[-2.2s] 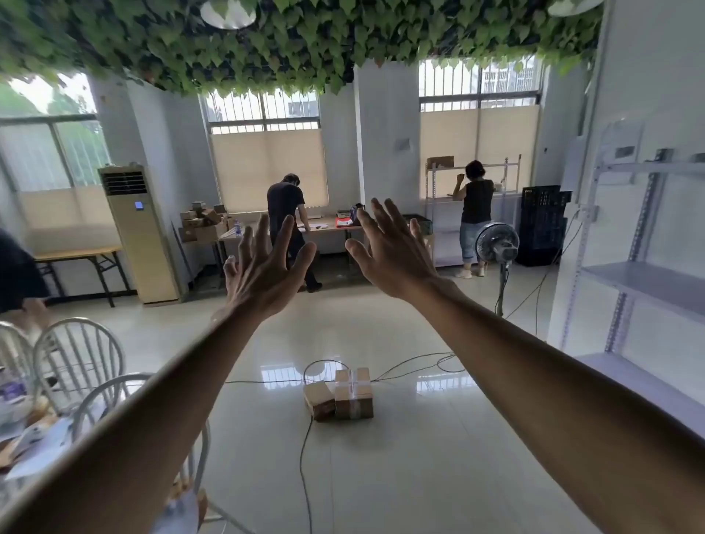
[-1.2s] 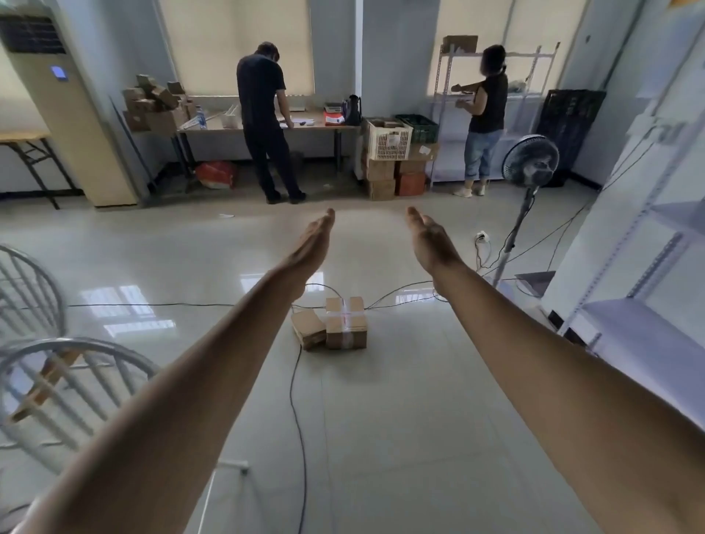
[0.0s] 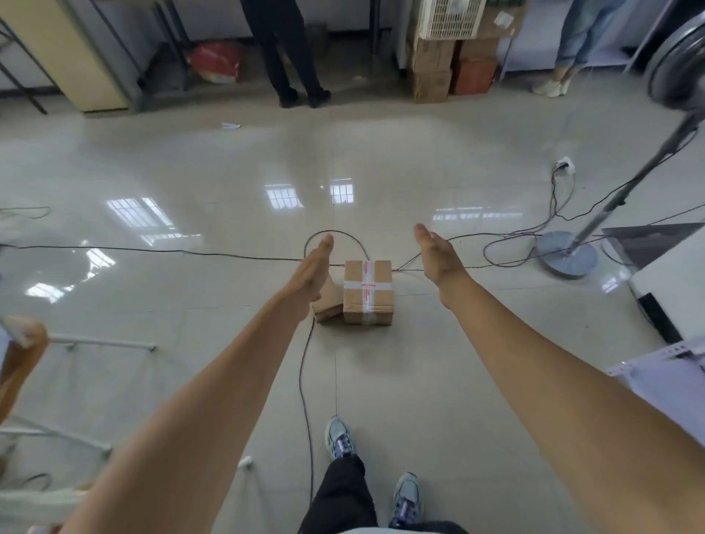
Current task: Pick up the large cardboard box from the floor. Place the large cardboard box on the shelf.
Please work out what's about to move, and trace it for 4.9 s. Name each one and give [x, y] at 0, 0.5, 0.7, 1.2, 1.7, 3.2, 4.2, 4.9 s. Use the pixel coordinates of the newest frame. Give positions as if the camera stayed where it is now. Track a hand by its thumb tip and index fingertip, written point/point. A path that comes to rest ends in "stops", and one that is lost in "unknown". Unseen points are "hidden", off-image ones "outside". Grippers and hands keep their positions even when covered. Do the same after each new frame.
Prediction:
large taped cardboard box: [368, 292] [368, 292] [368, 292] [368, 292] [368, 292] [370, 281] [357, 117] [366, 43]
left hand: [329, 234]/[322, 244] [323, 201]/[322, 218] [323, 200]/[321, 219] [342, 211]/[343, 230] [342, 247]/[341, 262] [341, 261]/[351, 272] [300, 95]/[325, 110] [289, 18]/[318, 36]
right hand: [420, 226]/[408, 242] [389, 198]/[384, 210] [389, 194]/[386, 202] [395, 208]/[395, 220] [395, 240]/[397, 251] [393, 250]/[386, 268] [417, 77]/[390, 96] outside/[401, 34]

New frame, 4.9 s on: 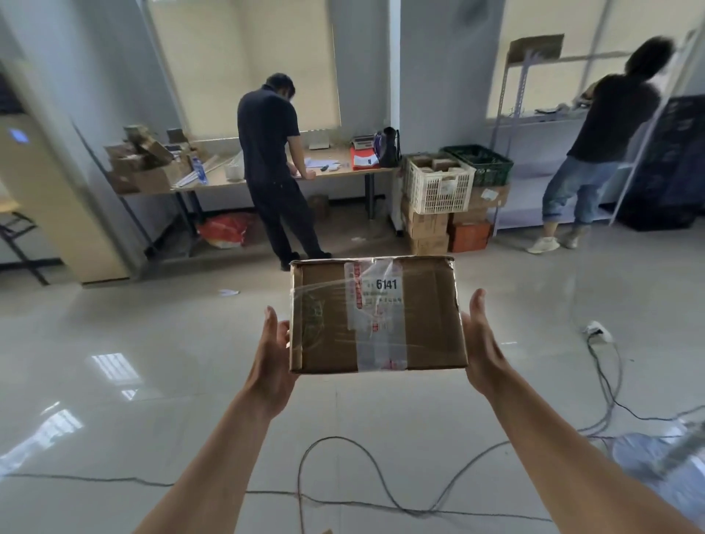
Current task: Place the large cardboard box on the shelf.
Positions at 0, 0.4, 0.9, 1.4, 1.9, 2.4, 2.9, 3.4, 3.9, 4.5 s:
large taped cardboard box: [378, 315] [394, 325] [422, 319] [514, 325] outside outside hidden hidden hidden hidden
left hand: [272, 309]/[312, 318] [289, 302]/[327, 314] [329, 304]/[362, 304] [426, 287]/[453, 292] [591, 311]/[635, 336] outside unknown
right hand: [476, 286]/[426, 304] [501, 281]/[446, 292] [528, 294]/[477, 295] [659, 327]/[587, 313] outside unknown

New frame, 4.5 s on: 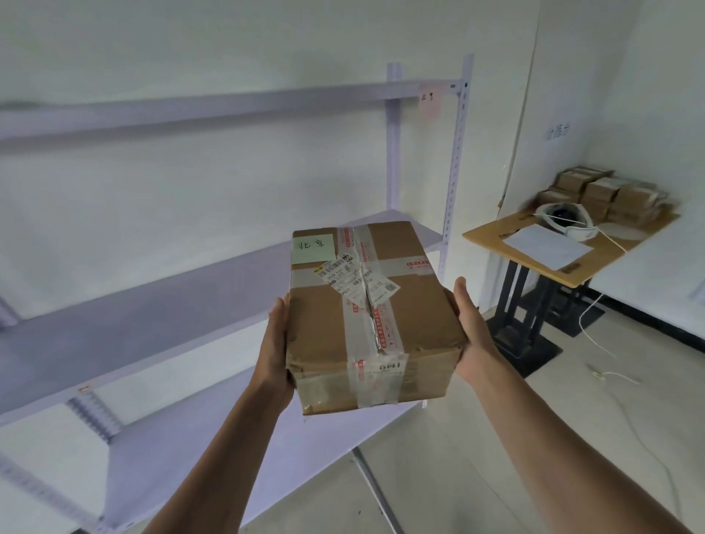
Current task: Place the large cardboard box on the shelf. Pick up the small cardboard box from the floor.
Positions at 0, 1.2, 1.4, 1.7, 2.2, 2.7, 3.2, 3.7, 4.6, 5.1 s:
large taped cardboard box: [371, 317] [391, 204] [387, 203] [384, 208] [382, 216] [378, 219] [378, 219] [378, 219] hidden hidden
left hand: [284, 301]/[321, 298] [345, 194]/[373, 190] [343, 192]/[364, 192] [344, 199]/[359, 201] [349, 208]/[365, 210] [342, 195]/[329, 207] [324, 189]/[310, 193] [306, 250]/[268, 267] unknown
right hand: [462, 282]/[422, 292] [432, 176]/[415, 188] [425, 174]/[405, 187] [418, 177]/[400, 189] [414, 190]/[396, 202] [417, 165]/[400, 176] [381, 143]/[360, 153] [324, 187]/[294, 203] outside unknown

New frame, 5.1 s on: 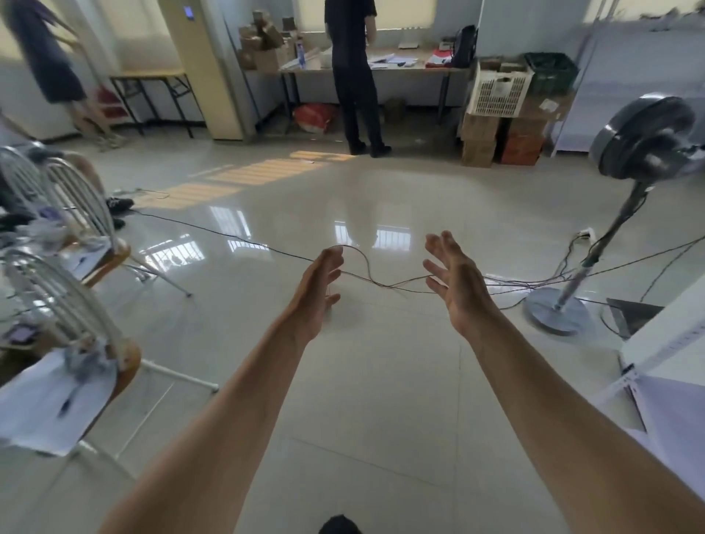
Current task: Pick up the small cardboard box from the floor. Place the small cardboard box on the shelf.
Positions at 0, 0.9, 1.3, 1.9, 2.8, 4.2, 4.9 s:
small cardboard box: [319, 289] [319, 289] [319, 289] [319, 289] [319, 289] [315, 222] [316, 143]
left hand: [342, 251]/[346, 248] [258, 202]/[266, 209] [264, 199]/[269, 210] [289, 195]/[293, 203] [302, 261]/[304, 268] [288, 208]/[299, 217] [286, 133]/[300, 137]
right hand: [443, 235]/[426, 237] [307, 189]/[309, 200] [305, 186]/[307, 198] [318, 189]/[317, 201] [329, 258]/[329, 267] [330, 205]/[321, 209] [337, 122]/[325, 132]

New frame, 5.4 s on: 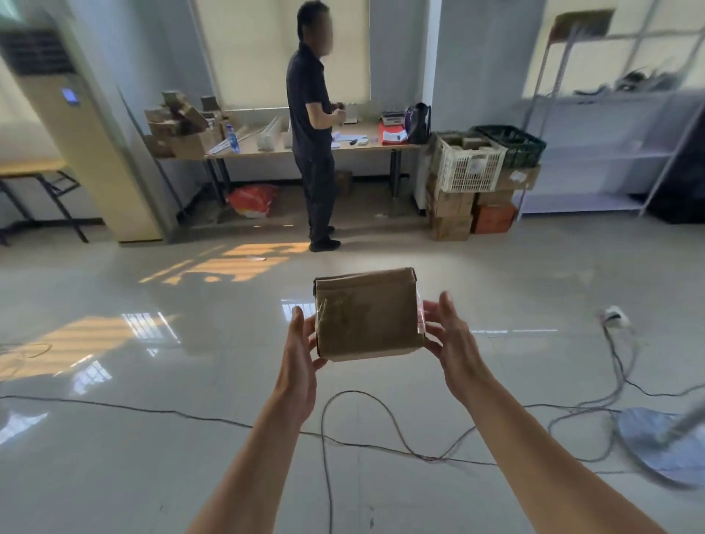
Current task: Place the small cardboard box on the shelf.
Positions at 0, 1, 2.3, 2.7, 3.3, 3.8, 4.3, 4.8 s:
small cardboard box: [368, 315] [474, 344] hidden hidden hidden hidden hidden hidden
left hand: [299, 310]/[335, 311] [405, 295]/[458, 307] unknown
right hand: [444, 295]/[410, 306] [590, 352]/[538, 331] unknown

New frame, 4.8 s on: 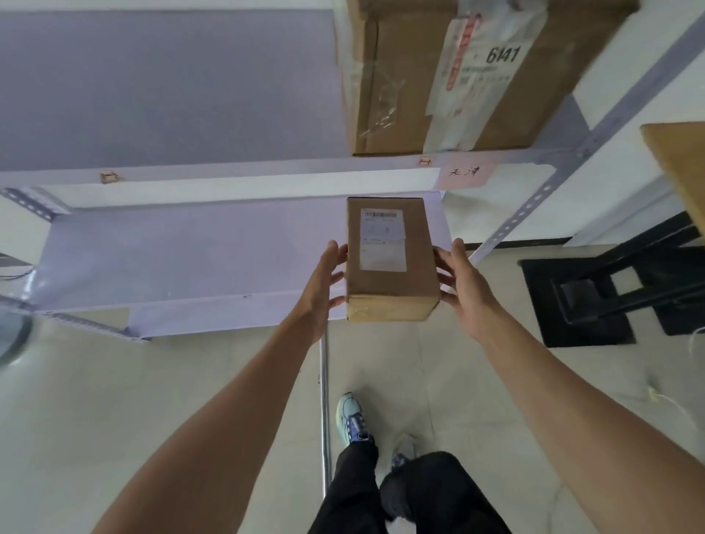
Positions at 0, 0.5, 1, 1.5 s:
small cardboard box: [391, 259] [390, 232] [389, 234] [397, 233]
left hand: [334, 242]/[351, 245] [355, 224]/[368, 226] [359, 232]/[375, 231] [359, 216]/[351, 217]
right hand: [455, 241]/[425, 248] [433, 219]/[415, 226] [424, 228]/[408, 230] [428, 213]/[422, 210]

